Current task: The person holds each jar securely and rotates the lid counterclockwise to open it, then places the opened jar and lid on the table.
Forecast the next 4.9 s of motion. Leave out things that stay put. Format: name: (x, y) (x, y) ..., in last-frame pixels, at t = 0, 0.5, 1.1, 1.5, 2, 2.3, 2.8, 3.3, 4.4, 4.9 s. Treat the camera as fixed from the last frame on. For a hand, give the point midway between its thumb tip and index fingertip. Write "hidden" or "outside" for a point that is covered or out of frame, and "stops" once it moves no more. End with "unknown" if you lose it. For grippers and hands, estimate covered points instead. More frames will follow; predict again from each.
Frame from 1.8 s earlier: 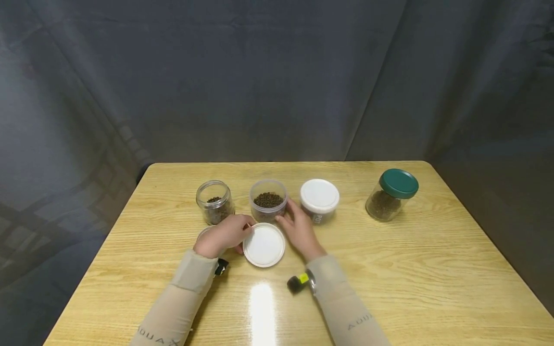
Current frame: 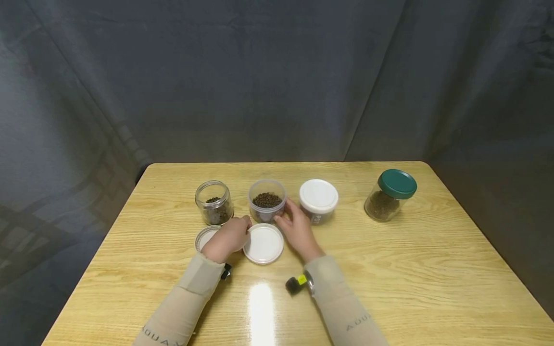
white plastic lid: (319, 196) (319, 196) (319, 196) (319, 196) (319, 196) (318, 196) (320, 200) (322, 209) (321, 213) (322, 215)
clear plastic tub of beans: (317, 213) (317, 213) (317, 213) (317, 213) (320, 215) (318, 214) (319, 218) (319, 228) (319, 232) (320, 234)
left hand: (251, 233) (250, 232) (277, 226) (310, 210) (311, 202) (314, 204) (314, 208) (315, 218) stops
right hand: (282, 207) (289, 205) (315, 190) (341, 185) (344, 196) (339, 198) (338, 208) (341, 220) stops

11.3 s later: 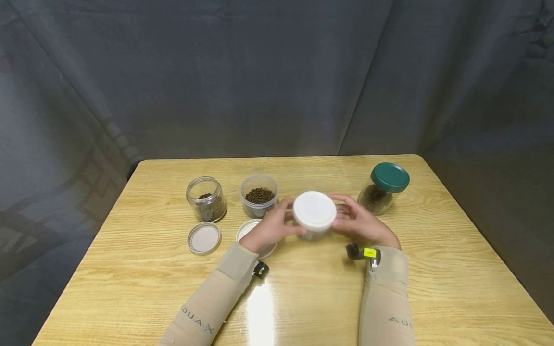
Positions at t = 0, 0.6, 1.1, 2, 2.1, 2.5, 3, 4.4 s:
right hand: (333, 212) (332, 212) (325, 203) (314, 219) (313, 219) (313, 218) (314, 217) (310, 209)

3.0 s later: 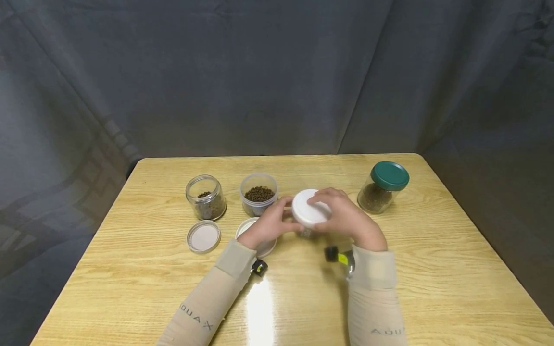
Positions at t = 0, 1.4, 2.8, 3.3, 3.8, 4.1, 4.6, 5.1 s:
white plastic lid: (312, 208) (312, 205) (361, 232) (335, 249) (318, 245) (315, 243) (318, 247) (323, 247)
clear plastic tub of beans: (307, 229) (307, 226) (314, 201) (314, 197) stops
left hand: (305, 214) (305, 215) (307, 203) (306, 198) stops
right hand: (314, 215) (309, 207) (377, 217) (347, 229) (328, 228) stops

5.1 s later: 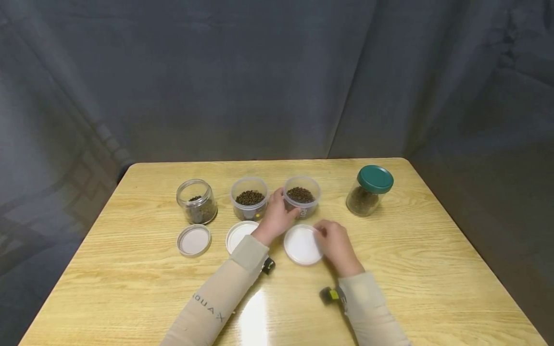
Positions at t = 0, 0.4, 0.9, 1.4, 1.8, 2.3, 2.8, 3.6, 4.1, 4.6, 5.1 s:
white plastic lid: (304, 244) (296, 232) stops
glass jar with green lid: (369, 190) (369, 190) (369, 190) (369, 190) (370, 190) (370, 191) (368, 199) (362, 212) stops
left hand: (294, 199) (294, 196) (311, 195) (359, 199) (361, 191) (369, 189) (367, 199) (360, 213) stops
right hand: (318, 232) (321, 232) (362, 217) (397, 199) (390, 193) (385, 193) (385, 203) (379, 218) (387, 206) stops

